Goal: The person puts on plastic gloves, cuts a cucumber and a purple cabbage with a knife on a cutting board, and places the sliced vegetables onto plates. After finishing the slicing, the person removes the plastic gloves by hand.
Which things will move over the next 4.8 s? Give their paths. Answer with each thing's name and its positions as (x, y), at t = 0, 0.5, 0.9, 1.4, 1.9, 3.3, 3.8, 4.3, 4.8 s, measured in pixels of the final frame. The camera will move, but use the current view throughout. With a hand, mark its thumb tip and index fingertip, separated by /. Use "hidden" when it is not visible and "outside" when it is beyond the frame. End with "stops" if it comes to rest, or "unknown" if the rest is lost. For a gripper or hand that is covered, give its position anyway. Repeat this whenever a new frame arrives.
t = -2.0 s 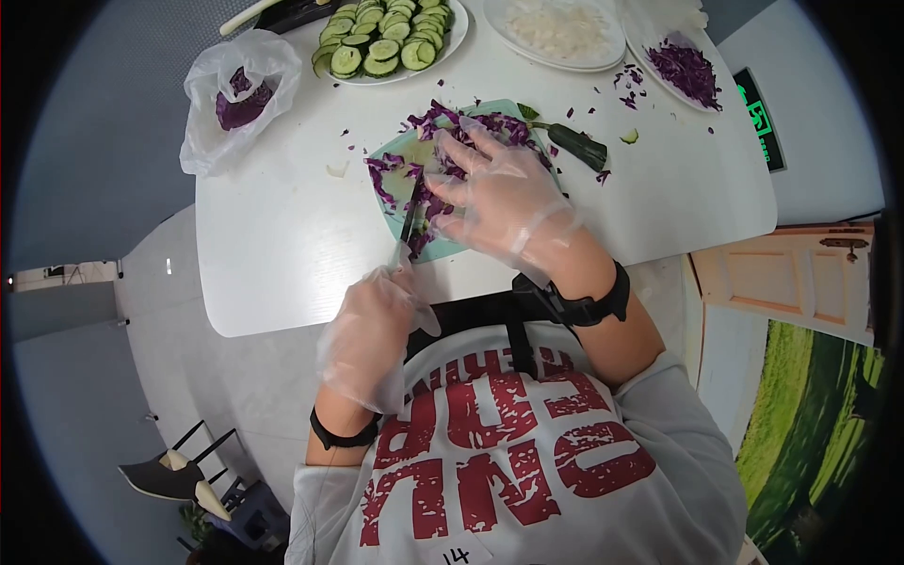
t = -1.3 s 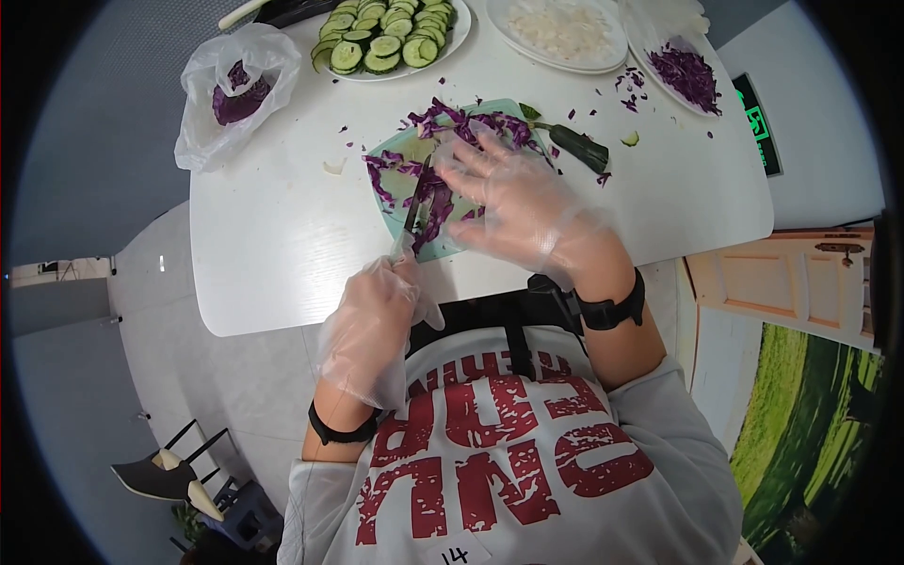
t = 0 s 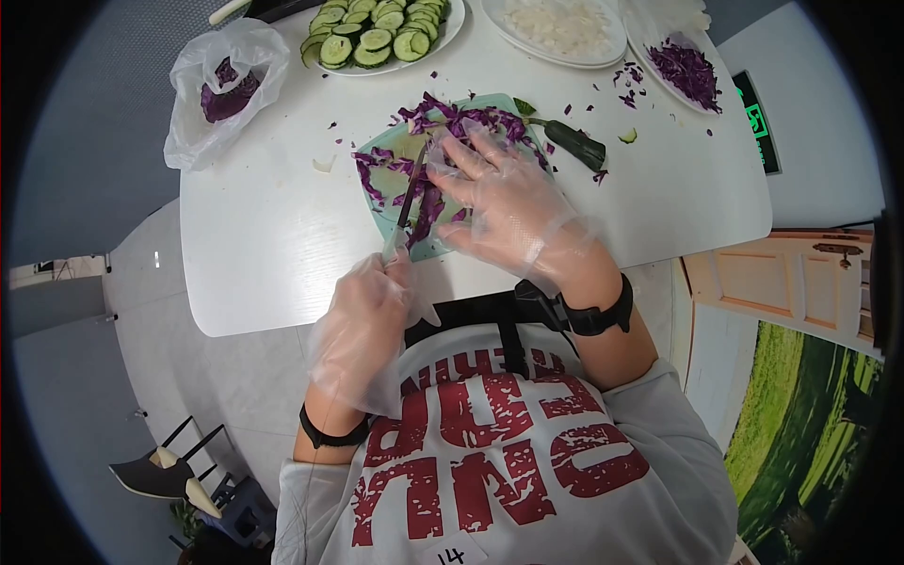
small knife with pale green handle: (403, 220) (404, 221) (398, 219) (400, 219) (404, 220) (401, 231) (401, 238) (378, 227) (373, 227)
long purple cabbage strip: (421, 220) (421, 220) (421, 220) (421, 220) (421, 220) (421, 220) (421, 220) (402, 262) (400, 267)
left hand: (401, 272)/(397, 287) (397, 290)/(392, 290) (397, 298)/(397, 288) (393, 292)/(392, 286) (394, 289)/(389, 284) (400, 311)/(395, 297) (394, 315)/(385, 304) (359, 299)/(360, 286) (356, 293)/(356, 292)

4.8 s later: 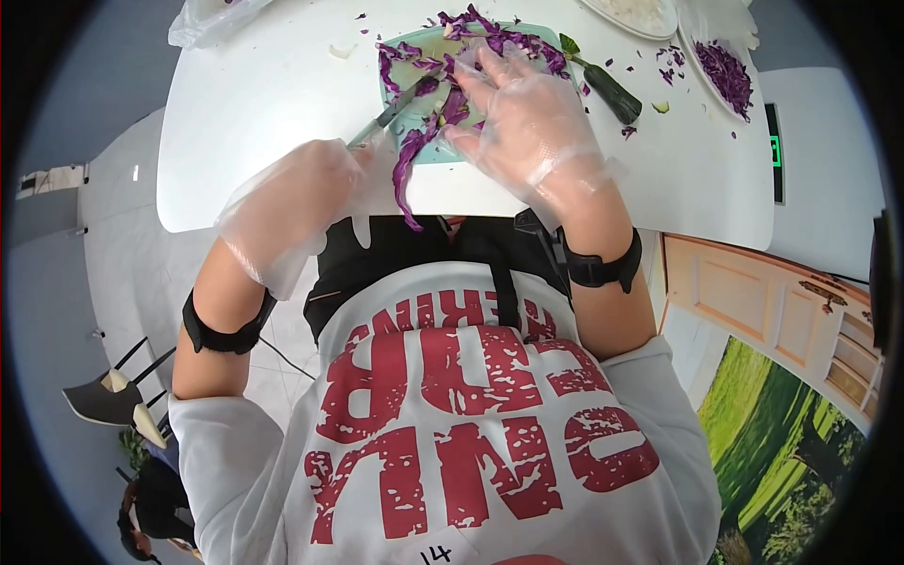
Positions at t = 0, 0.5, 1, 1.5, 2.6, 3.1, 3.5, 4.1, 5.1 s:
small knife with pale green handle: (383, 119) (319, 140) (315, 189) (337, 160) (304, 134) (320, 162) (349, 140) (355, 126) (375, 144)
long purple cabbage strip: (403, 169) (403, 169) (403, 169) (400, 148) (431, 102) stops
left hand: (347, 187)/(346, 190) (301, 172)/(278, 209) (290, 209)/(256, 242) (312, 177)/(280, 196) (282, 162)/(256, 191) (292, 185)/(273, 204) (326, 164)/(296, 185) (335, 144)/(308, 154) (346, 161)/(320, 169)

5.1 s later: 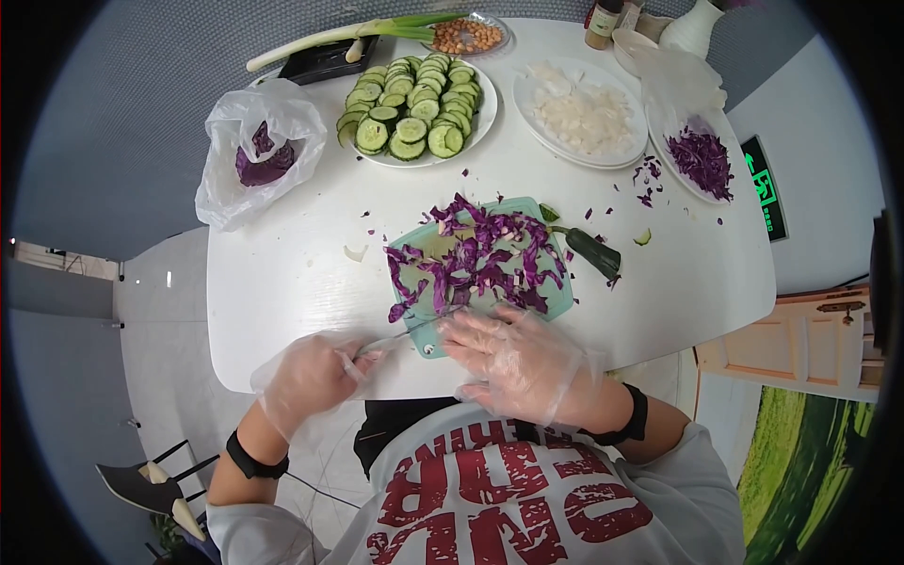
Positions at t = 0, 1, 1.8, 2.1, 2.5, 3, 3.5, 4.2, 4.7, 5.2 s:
small knife with pale green handle: (398, 336) (369, 318) (398, 318) (396, 319) (396, 320) (389, 321) (377, 305) (380, 293) stops
left hand: (378, 356)/(357, 358) (354, 347)/(342, 345) (365, 334)/(355, 334) (364, 335)/(349, 341) (367, 335)/(349, 341) (344, 341)/(338, 344) (346, 326)/(328, 330) (343, 309)/(337, 305) (356, 305)/(336, 308) (350, 307)/(338, 307)
right hand: (468, 392)/(450, 345) (471, 390)/(452, 346) (477, 390)/(452, 346) (476, 388)/(453, 346) (473, 386)/(452, 345) (472, 388)/(452, 347) (475, 387)/(456, 345) (474, 367)/(454, 315) (467, 370)/(449, 318) (465, 366)/(441, 317)

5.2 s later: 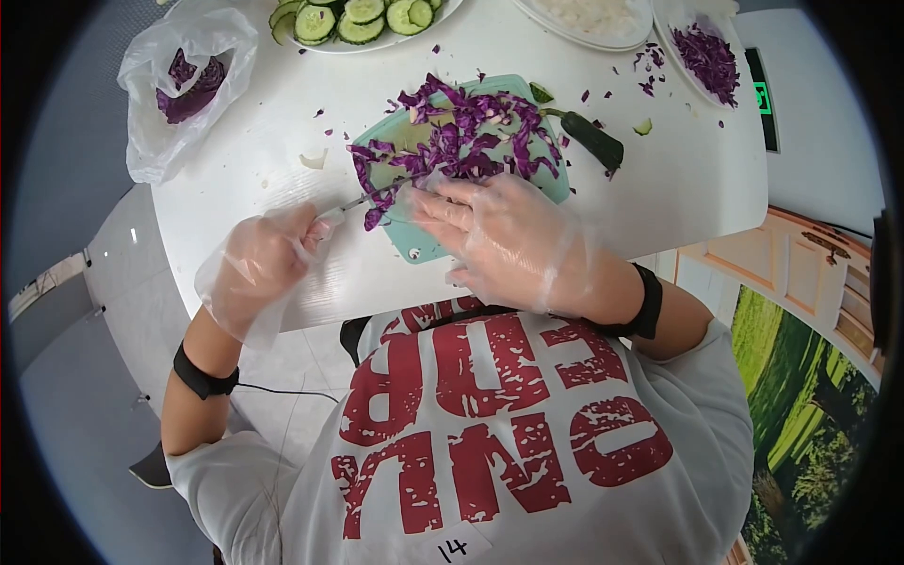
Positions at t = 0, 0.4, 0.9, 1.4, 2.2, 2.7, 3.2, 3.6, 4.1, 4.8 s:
small knife with pale green handle: (355, 202) (360, 200) (366, 195) (356, 208) (367, 215) (376, 213) (375, 214) (372, 212) (350, 218) (388, 230)
left hand: (319, 224)/(306, 227) (335, 219)/(311, 227) (339, 220)/(311, 229) (319, 236)/(298, 249) (337, 237)/(313, 250) (339, 235)/(323, 241) (345, 235)/(318, 244) (333, 240)/(315, 247) (318, 253)/(302, 265) (358, 258)/(329, 274)
right hand: (458, 269)/(426, 218) (458, 267)/(427, 218) (459, 266)/(428, 219) (461, 266)/(428, 219) (461, 268)/(445, 234) (459, 265)/(438, 228) (467, 261)/(446, 220) (468, 256)/(445, 217) (483, 240)/(466, 207) (477, 261)/(452, 222)

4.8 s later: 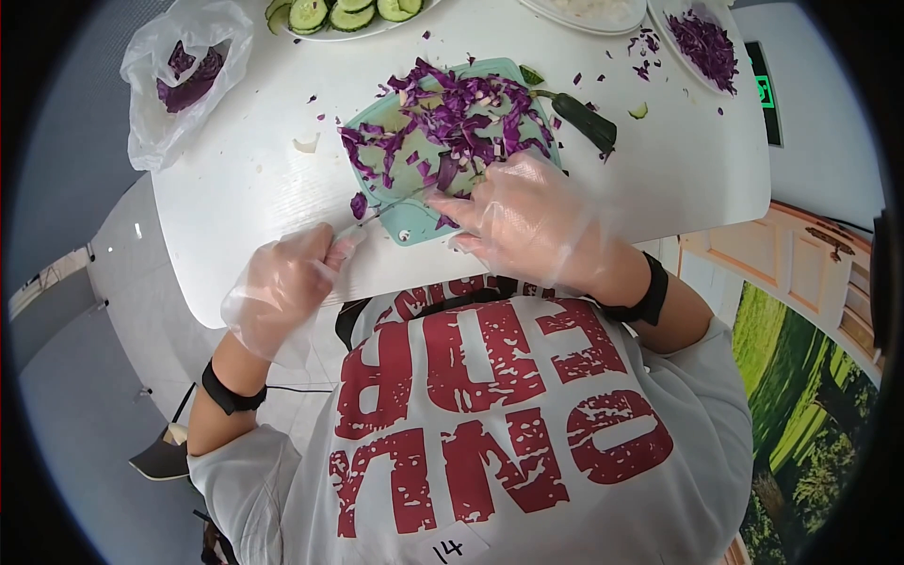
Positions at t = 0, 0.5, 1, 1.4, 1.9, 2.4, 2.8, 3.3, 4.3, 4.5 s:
small knife with pale green handle: (377, 212) (379, 208) (369, 211) (363, 211) (367, 225) (376, 223) (376, 220) (367, 224) (386, 230) (391, 224)
left hand: (347, 240)/(318, 256) (352, 233)/(324, 243) (339, 236)/(316, 246) (341, 235)/(314, 251) (340, 251)/(315, 270) (351, 251)/(324, 268) (352, 248)/(326, 265) (340, 254)/(318, 272) (365, 257)/(338, 271) (370, 252)/(342, 266)
right hand: (466, 243)/(441, 204) (466, 237)/(442, 203) (468, 232)/(442, 204) (472, 228)/(444, 202) (467, 246)/(449, 215) (460, 240)/(448, 211) (466, 235)/(455, 212) (477, 243)/(451, 212) (476, 246)/(464, 217) (476, 241)/(463, 214)

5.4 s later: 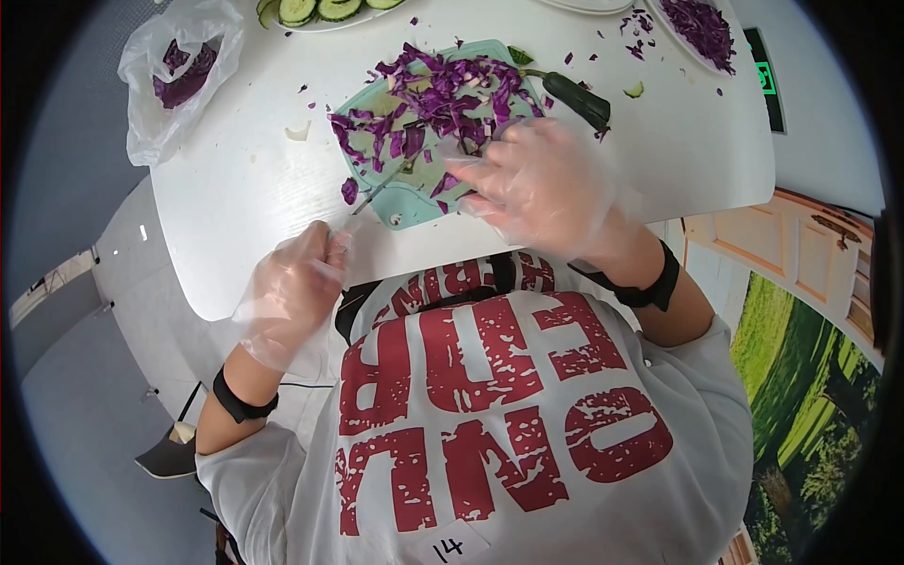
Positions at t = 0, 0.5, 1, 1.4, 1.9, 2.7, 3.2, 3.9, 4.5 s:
small knife with pale green handle: (363, 205) (378, 204) (380, 206) (388, 200) (385, 206) (391, 201) (394, 210) (397, 205) (388, 223)
left hand: (347, 237)/(324, 254) (351, 233)/(333, 250) (356, 235)/(335, 250) (357, 234)/(340, 247) (350, 240)/(330, 257) (357, 234)/(339, 247) (366, 240)/(345, 257) (371, 235)/(351, 246) (360, 254)/(338, 269)
right hand: (479, 201)/(461, 169) (477, 206)/(451, 176) (484, 215)/(458, 180) (477, 211)/(465, 183) (484, 211)/(463, 180) (479, 211)/(461, 178) (494, 208)/(481, 173) (482, 210)/(474, 181) (492, 209)/(480, 176)

